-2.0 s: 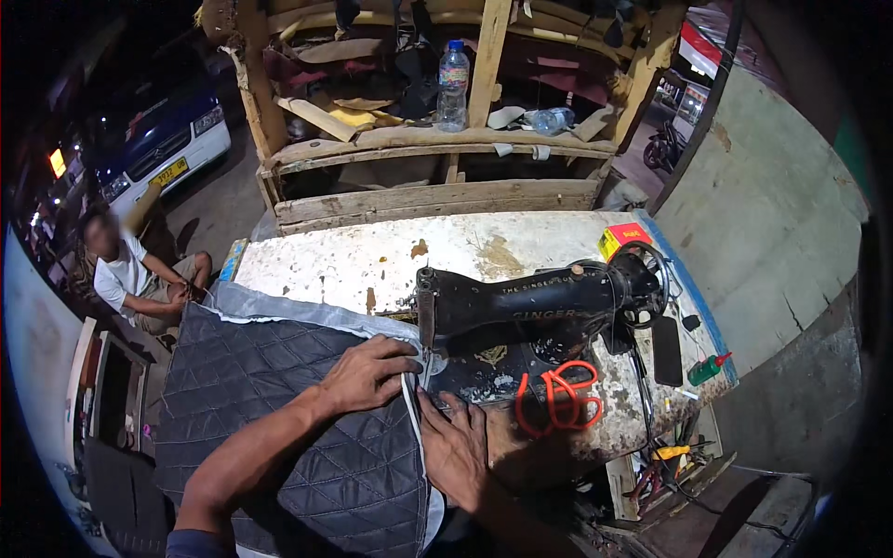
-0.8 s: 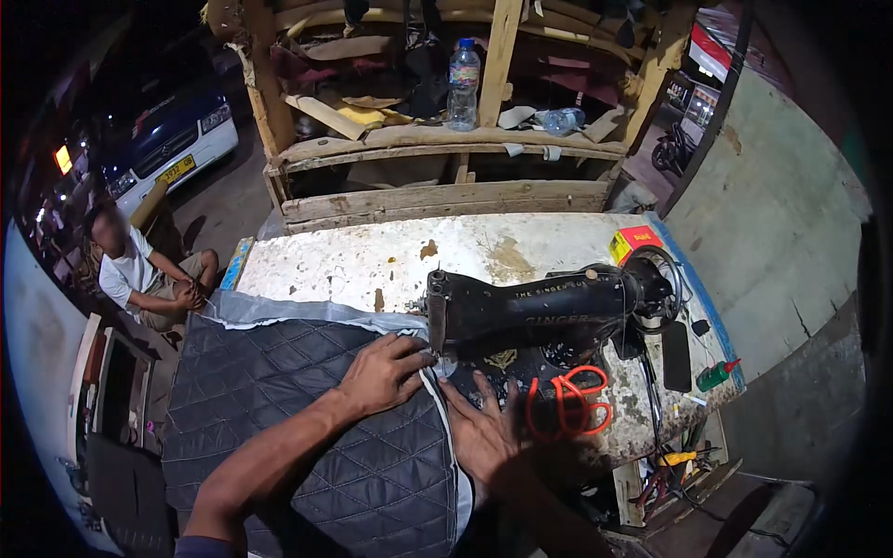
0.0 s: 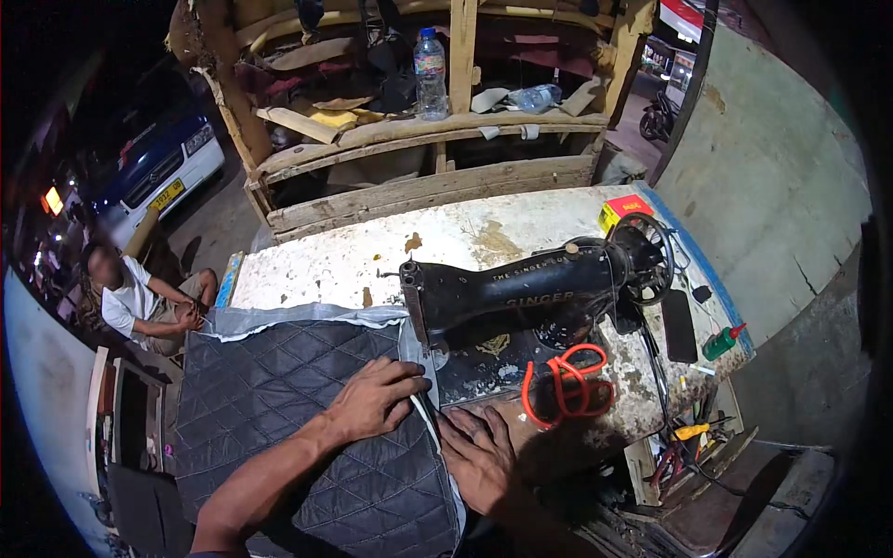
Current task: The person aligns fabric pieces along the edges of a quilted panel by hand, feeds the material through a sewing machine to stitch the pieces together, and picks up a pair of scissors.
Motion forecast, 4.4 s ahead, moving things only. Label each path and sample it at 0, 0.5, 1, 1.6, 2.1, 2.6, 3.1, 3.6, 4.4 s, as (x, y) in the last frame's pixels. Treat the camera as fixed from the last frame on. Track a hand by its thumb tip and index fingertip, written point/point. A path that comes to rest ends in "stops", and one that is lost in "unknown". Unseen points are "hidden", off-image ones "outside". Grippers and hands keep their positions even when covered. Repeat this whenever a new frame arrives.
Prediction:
black quilted panel with grey fabric edging: (315, 430) (313, 431) (315, 422) (317, 413) (314, 414) (313, 415) (310, 414) (310, 410) (310, 399)
left hand: (404, 403)/(425, 384) (398, 405)/(424, 384) (404, 400)/(425, 380) (401, 379)/(417, 363) (399, 408)/(415, 387) (392, 411)/(415, 397) (399, 419)/(421, 401) (400, 429)/(423, 408) (396, 424)/(424, 410)
right hand: (443, 457)/(437, 438) (440, 460)/(436, 440) (446, 448)/(440, 427) (453, 423)/(440, 401) (440, 453)/(428, 420) (438, 466)/(432, 433) (459, 527)/(469, 519) (452, 536)/(440, 520) (442, 528)/(436, 508)

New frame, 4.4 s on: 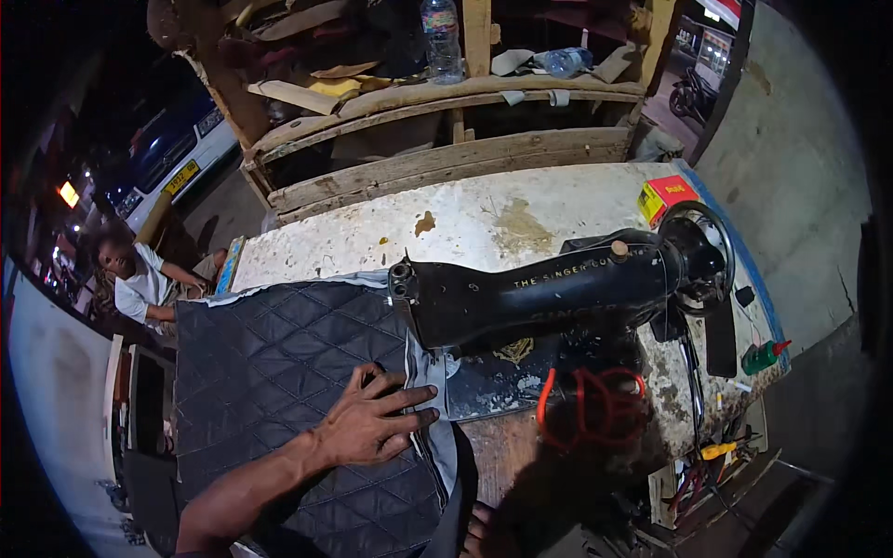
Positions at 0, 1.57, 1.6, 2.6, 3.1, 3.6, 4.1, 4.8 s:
black quilted panel with grey fabric edging: (307, 402) (305, 385) (305, 384) (304, 374) (302, 359) (295, 365) (287, 355) (292, 348)
left hand: (401, 431)/(433, 418) (402, 436)/(418, 421) (405, 436)/(421, 422) (408, 424)/(431, 407) (405, 401)/(426, 385) (412, 483)/(399, 453) (369, 449)/(379, 427) (424, 479)/(439, 455)
right hand: (445, 541)/(441, 520) (429, 531)/(428, 506) (428, 532)/(429, 506) (424, 523)/(430, 503) (424, 518)/(430, 494) (421, 505)/(426, 477) (416, 495)/(427, 464) (398, 520)/(420, 500)

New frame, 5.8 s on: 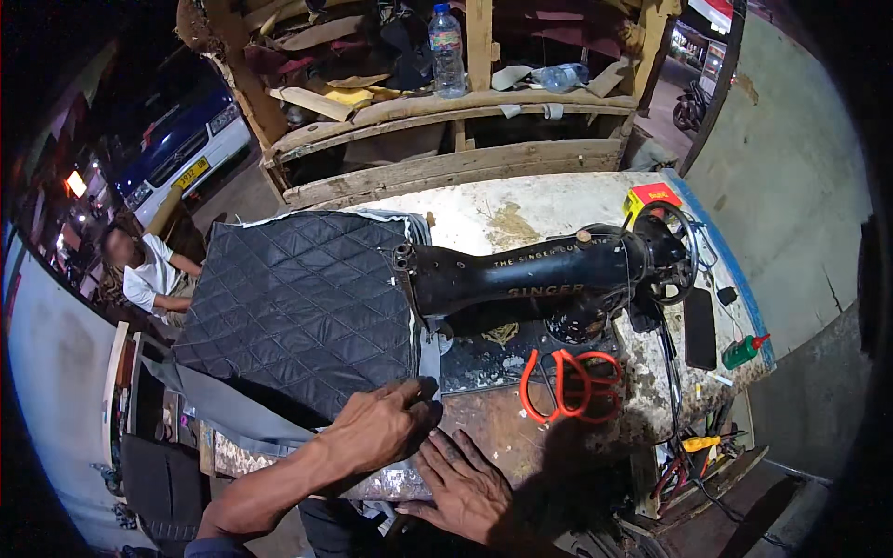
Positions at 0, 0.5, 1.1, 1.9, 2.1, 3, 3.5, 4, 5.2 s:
black quilted panel with grey fabric edging: (307, 311) (305, 314) (307, 311) (305, 306) (306, 304) (299, 302) (300, 301) (306, 304) (289, 302)
left hand: (404, 432)/(421, 407) (414, 427)/(426, 382) (418, 421)/(430, 383) (419, 402)/(431, 381) (422, 396)/(431, 377) (422, 408)/(430, 379) (424, 408)/(433, 381) (431, 408)/(435, 376) (412, 391)/(418, 361)
right hand: (404, 507)/(419, 453) (407, 502)/(420, 454) (406, 497)/(421, 449) (401, 471)/(421, 428) (400, 464)/(422, 424) (389, 457)/(417, 431) (390, 454)/(413, 425) (399, 450)/(415, 427) (413, 429)/(420, 403)

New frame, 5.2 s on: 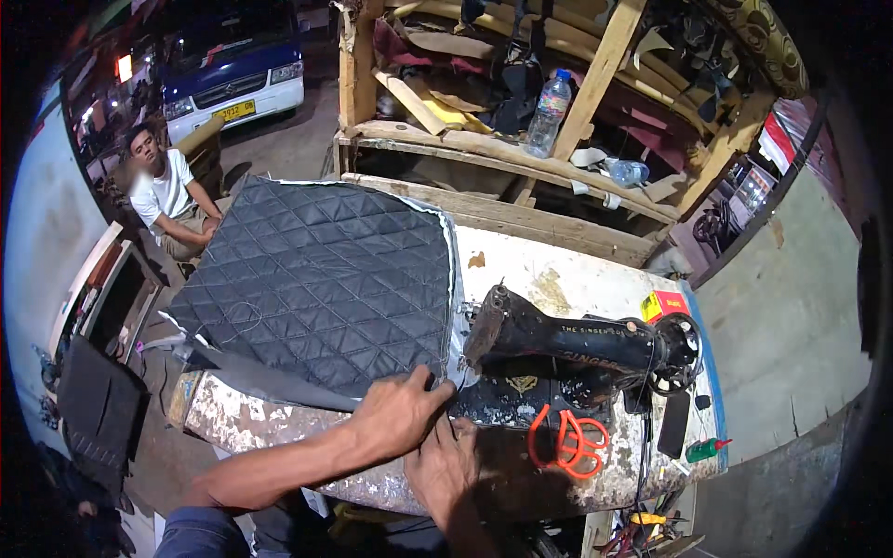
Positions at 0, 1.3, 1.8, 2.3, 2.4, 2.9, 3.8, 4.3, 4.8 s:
left hand: (425, 410)/(439, 384) (425, 399)/(440, 389) (423, 407)/(450, 392) (420, 410)/(449, 397) (419, 410)/(448, 398) (421, 406)/(449, 394) (423, 407)/(453, 394) (424, 401)/(451, 389) (430, 392)/(451, 382)
right hand: (408, 445)/(423, 422) (470, 394)/(463, 380) (483, 407)/(465, 388) (483, 409)/(464, 387) (485, 408)/(465, 389) (487, 394)/(465, 371) (485, 404)/(471, 384) (485, 401)/(473, 374) (487, 396)/(469, 370)

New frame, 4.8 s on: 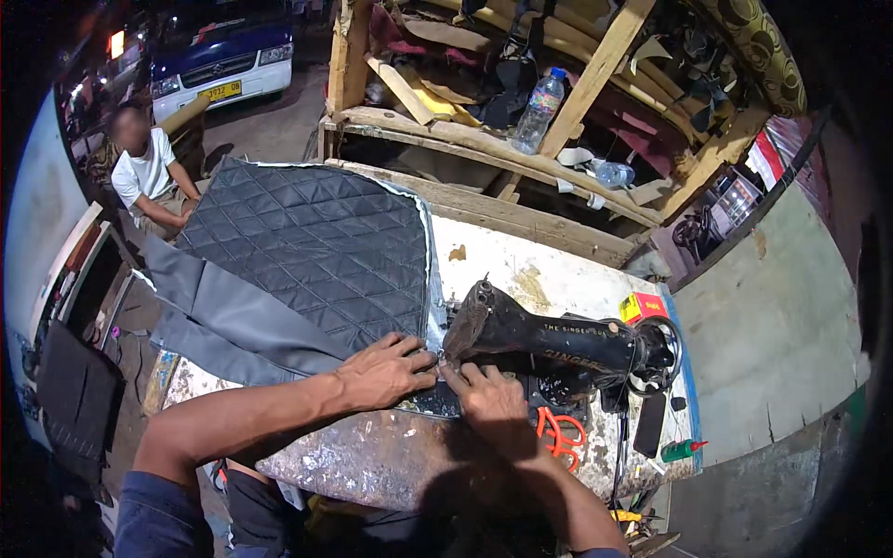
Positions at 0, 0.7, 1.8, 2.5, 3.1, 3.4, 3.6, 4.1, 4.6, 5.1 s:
black quilted panel with grey fabric edging: (310, 268) (308, 257) (286, 276) (289, 301) (277, 309) (275, 317) (271, 349) (268, 365) (271, 367) (264, 372)
left hand: (407, 385)/(428, 376) (394, 394)/(426, 377) (408, 384)/(421, 369) (405, 399)/(411, 387) (401, 373)/(411, 367) (404, 384)/(409, 375) (410, 384)/(417, 372) stops
right hand: (464, 391)/(447, 364) (457, 403)/(443, 370) (446, 398)/(439, 374) (452, 401)/(444, 377) (441, 404)/(438, 377) (449, 410)/(442, 379) (453, 402)/(445, 376) (443, 403)/(435, 378) (445, 408)/(437, 378) (442, 410)/(432, 384)

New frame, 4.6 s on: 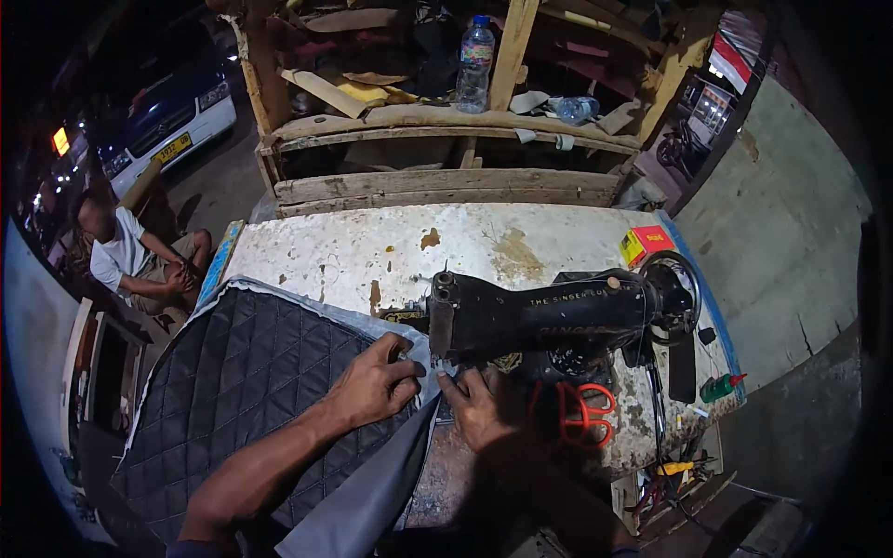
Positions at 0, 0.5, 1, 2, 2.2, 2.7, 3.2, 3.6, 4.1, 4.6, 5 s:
black quilted panel with grey fabric edging: (272, 412) (266, 419) (271, 419) (271, 418) (266, 421) (275, 422) (276, 423) (283, 433) (282, 435) (285, 436) (290, 436)
left hand: (410, 383)/(419, 371) (409, 384)/(424, 375) (408, 384)/(423, 378) (401, 381)/(424, 377) (405, 371)/(426, 366) (390, 370)/(428, 368) (399, 378)/(419, 371) (402, 363)/(422, 358) (391, 383)/(413, 373) (397, 397)/(429, 390) (372, 404)/(415, 383)
right hand: (460, 405)/(443, 376) (456, 409)/(439, 384) (456, 410)/(440, 381) (458, 405)/(442, 382) (459, 407)/(444, 378) (453, 411)/(437, 385) (455, 411)/(440, 386) (459, 396)/(442, 376) (441, 425)/(421, 396) (459, 441)/(451, 430) (423, 455)/(418, 438)

